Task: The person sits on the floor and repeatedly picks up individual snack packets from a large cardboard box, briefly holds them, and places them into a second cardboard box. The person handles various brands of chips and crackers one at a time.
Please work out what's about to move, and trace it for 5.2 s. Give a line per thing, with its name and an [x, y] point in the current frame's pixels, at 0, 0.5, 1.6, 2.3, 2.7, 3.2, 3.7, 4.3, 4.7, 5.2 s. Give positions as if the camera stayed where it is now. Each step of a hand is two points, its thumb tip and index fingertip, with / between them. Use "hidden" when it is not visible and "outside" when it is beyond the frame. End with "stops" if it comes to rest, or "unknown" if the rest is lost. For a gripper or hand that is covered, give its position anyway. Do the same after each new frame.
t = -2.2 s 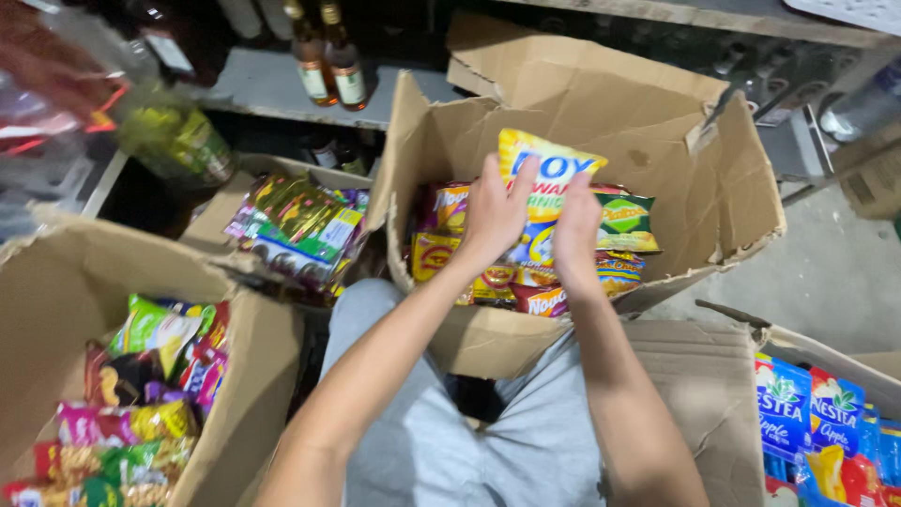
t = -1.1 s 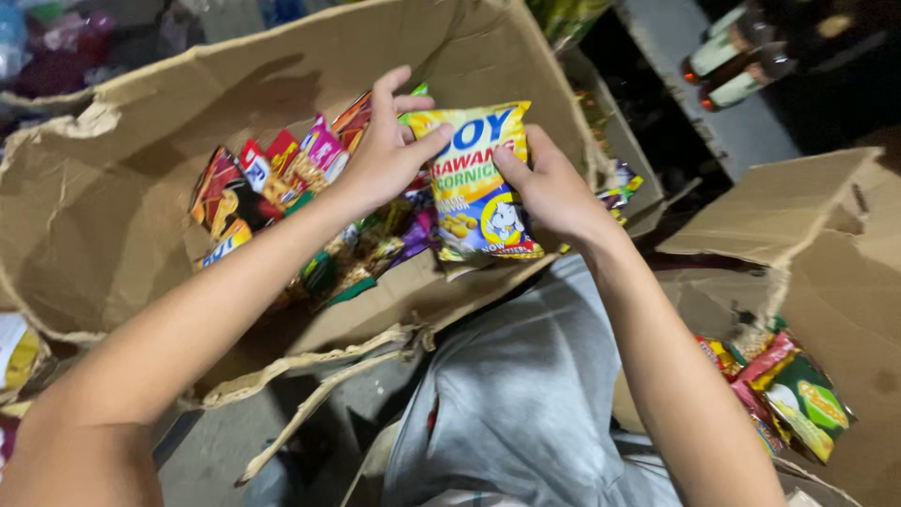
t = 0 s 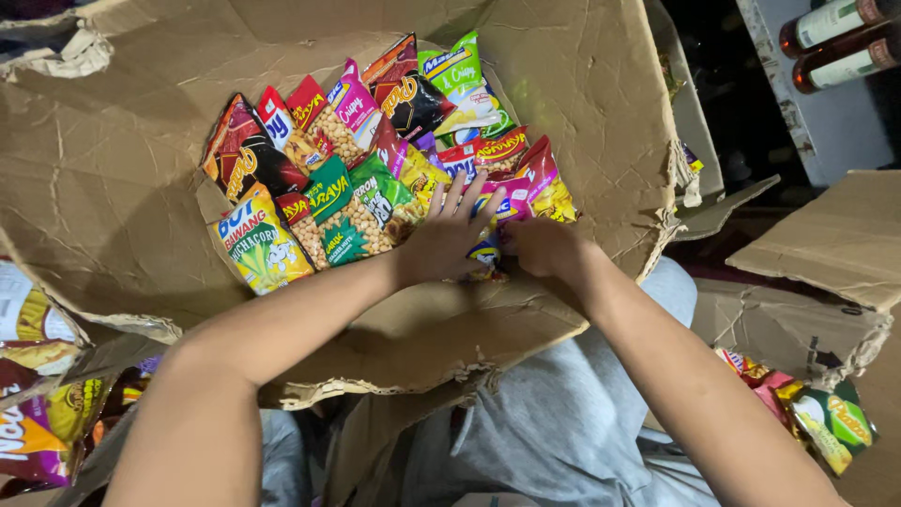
yellow and blue Boy Bawang Cornick packet: [487, 237] [490, 235] [440, 230] stops
maroon and orange Nova chips packet: [832, 282] [832, 282] [832, 282] [832, 282] [827, 287] [899, 380] outside outside [478, 250] [410, 272]
left hand: [483, 271]/[501, 191] [497, 268]/[510, 188] [886, 443]/outside [780, 301]/[778, 262] [767, 287]/[761, 242] [874, 343]/[836, 318] outside [880, 247]/[850, 177] [426, 200]/[442, 141] [400, 258]/[386, 231]
right hand: [517, 252]/[511, 238] [531, 240]/[517, 218] [899, 446]/[897, 437] [795, 321]/[792, 315] [778, 304]/[791, 305] [867, 374]/[847, 372] outside outside [530, 203]/[539, 179] [439, 266]/[437, 236]

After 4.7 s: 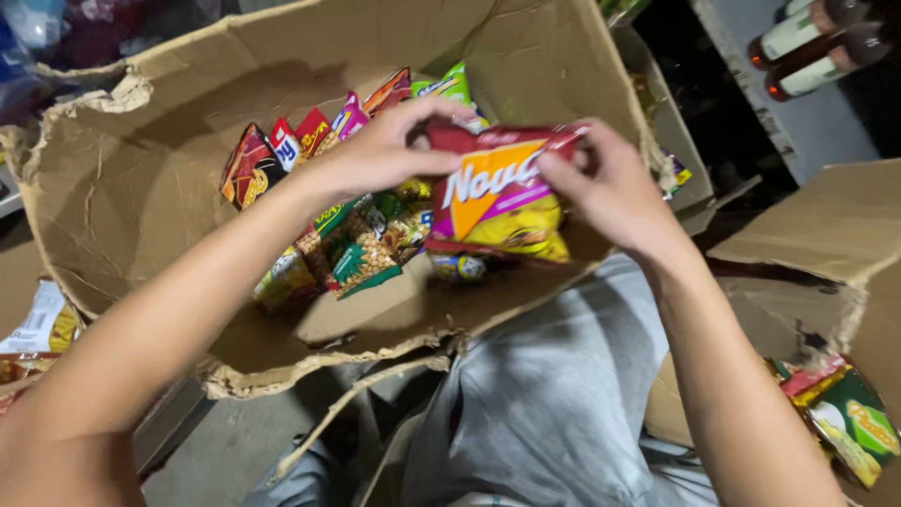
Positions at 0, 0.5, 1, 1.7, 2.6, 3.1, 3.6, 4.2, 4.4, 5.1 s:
maroon and orange Nova chips packet: [500, 193] [439, 251] [437, 259] [475, 275] hidden hidden hidden hidden hidden hidden
red Ding Dong snack packet: [894, 328] [894, 328] [894, 328] [894, 328] [894, 328] [836, 324] [816, 334] [894, 374] outside outside
left hand: [454, 166]/[468, 118] [425, 247]/[413, 225] [412, 254]/[417, 221] [476, 265]/[494, 211] [867, 408]/[863, 391] [786, 344]/[782, 317] [788, 342]/[771, 305] outside/[887, 327] outside outside
right hand: [545, 161]/[553, 145] [462, 249]/[460, 225] [463, 236]/[474, 232] [803, 279]/[793, 259] [862, 398]/[857, 393] [803, 358]/[815, 357] [782, 350]/[813, 351] outside outside outside

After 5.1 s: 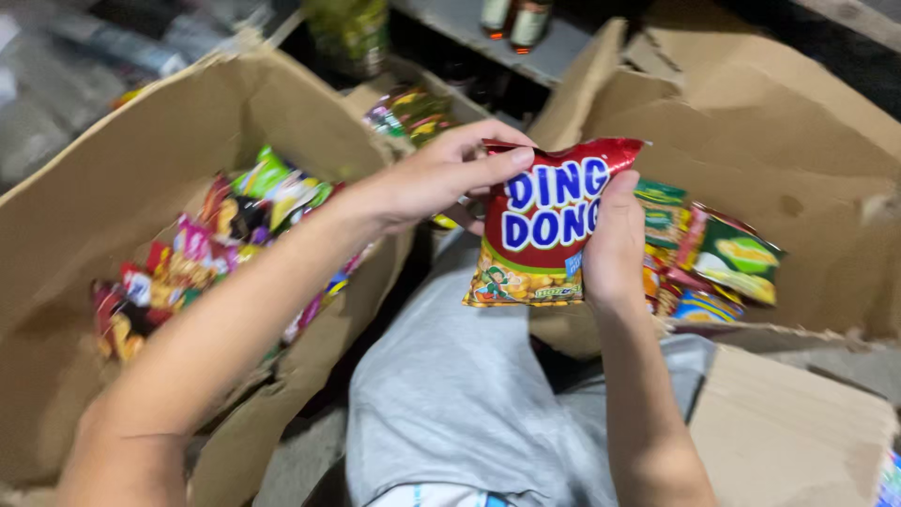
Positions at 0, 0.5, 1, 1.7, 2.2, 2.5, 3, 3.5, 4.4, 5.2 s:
maroon and orange Nova chips packet: hidden [110, 378] [210, 364] [273, 354] [291, 352] [307, 344] [299, 346] [288, 331] stops
red Ding Dong snack packet: [546, 221] [214, 283] [234, 381] [213, 414] [238, 406] [255, 398] [245, 396] [248, 378] stops
left hand: [517, 157]/[530, 161] [83, 262]/[125, 241] [158, 383]/[183, 351] [163, 415]/[144, 397] [181, 401]/[172, 382] [176, 393]/[182, 367] [165, 390]/[157, 359] [258, 253]/[253, 244] [585, 227]/[579, 217] [546, 234]/[519, 219]
right hand: [632, 173]/[569, 179] [152, 236]/[150, 244] [164, 363]/[176, 348] [227, 337]/[215, 331] [230, 351]/[215, 316] [239, 338]/[244, 320] [192, 331]/[207, 314] [379, 206]/[372, 215] [641, 223]/[621, 228] [556, 254]/[552, 256]

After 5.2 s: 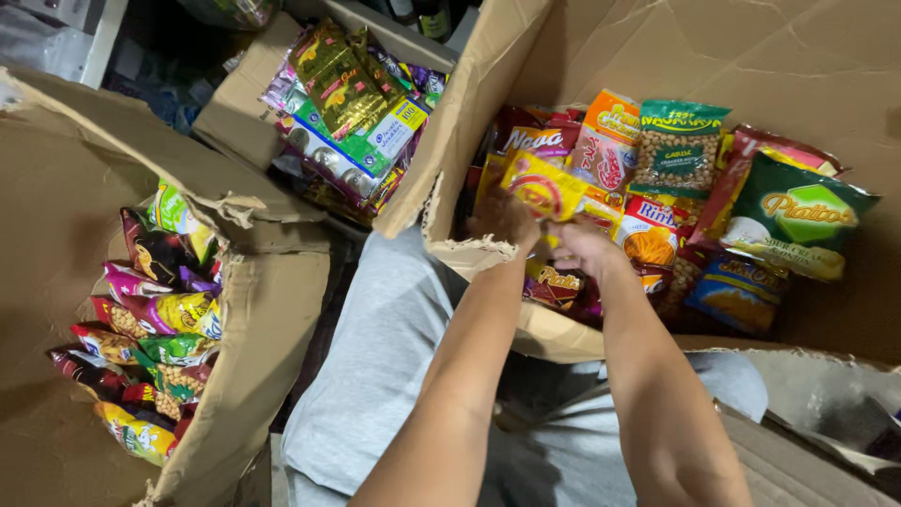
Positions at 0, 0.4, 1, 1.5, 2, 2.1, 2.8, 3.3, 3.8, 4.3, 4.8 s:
red Ding Dong snack packet: [226, 427] [226, 427] hidden hidden [256, 431] [258, 428] [254, 391] stops
yellow cracker packet with red ring logo: [542, 192] [672, 129] [373, 244] [79, 463] outside [194, 495] [208, 437] stops
yellow cracker packet with red ring logo: [491, 177] hidden hidden hidden hidden hidden hidden hidden hidden [507, 179] [547, 172]
left hand: [532, 205]/[494, 189] [654, 195]/[620, 139] [282, 258]/[238, 170] outside outside outside [50, 491]/[55, 465] [515, 436]/[527, 424] [609, 183]/[558, 153] [555, 175]/[500, 168] [555, 188]/[499, 176]
right hand: [551, 224]/[548, 225] [704, 164]/[678, 148] [372, 257]/[362, 218] outside outside outside [124, 451]/[127, 440] [658, 228]/[646, 235] [617, 181]/[613, 186] [565, 212]/[558, 212] [568, 199]/[564, 208]

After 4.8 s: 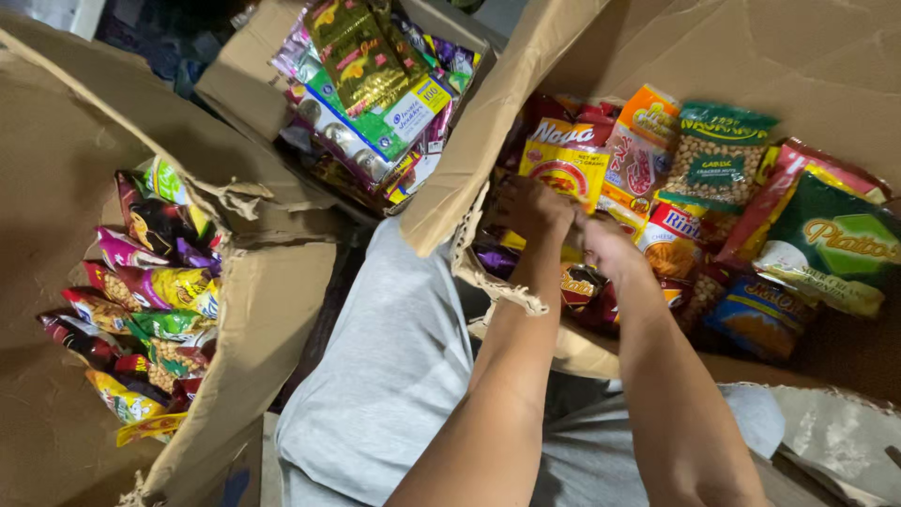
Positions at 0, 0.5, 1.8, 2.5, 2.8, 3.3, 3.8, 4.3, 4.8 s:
maroon and orange Nova chips packet: [242, 328] [242, 328] [242, 328] [242, 328] [242, 328] [242, 328] [242, 328] [242, 328] [245, 366]
red Ding Dong snack packet: [214, 385] [214, 385] [214, 385] [214, 385] [214, 385] [189, 465] stops
yellow cracker packet with red ring logo: [152, 428] [152, 428] [152, 428] [152, 428] [152, 428] [152, 428] outside outside outside
yellow cracker packet with red ring logo: [560, 180] [700, 140] outside outside outside outside outside outside outside
left hand: [568, 200]/[508, 179] [668, 175]/[653, 125] outside outside outside outside outside outside outside
right hand: [579, 211]/[573, 221] [717, 181]/[677, 169] outside outside outside outside outside outside outside

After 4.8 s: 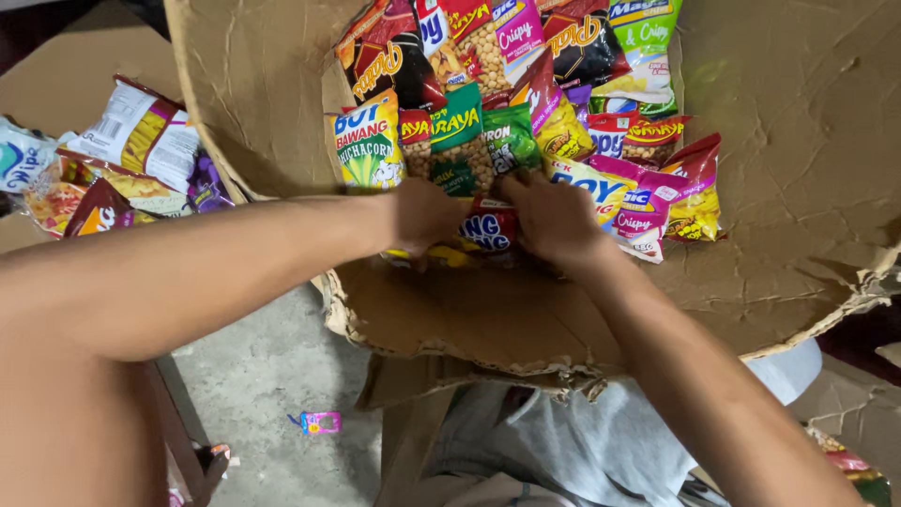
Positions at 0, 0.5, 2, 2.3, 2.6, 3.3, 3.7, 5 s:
maroon and orange Nova chips packet: [532, 228] [539, 239] hidden [585, 209] [585, 209] hidden hidden hidden
red Ding Dong snack packet: [486, 230] [481, 234] hidden [523, 211] [523, 211] hidden hidden hidden
black and red Piattos chips packet: hidden hidden hidden hidden outside [881, 405] [822, 380] outside
left hand: [421, 274]/[456, 217] [457, 217]/[470, 201] outside outside outside [874, 389]/[889, 364] [836, 370]/[834, 340] outside
right hand: [514, 234]/[508, 187] [524, 223]/[515, 203] outside outside outside [865, 438]/[856, 446] [815, 410]/[801, 408] outside

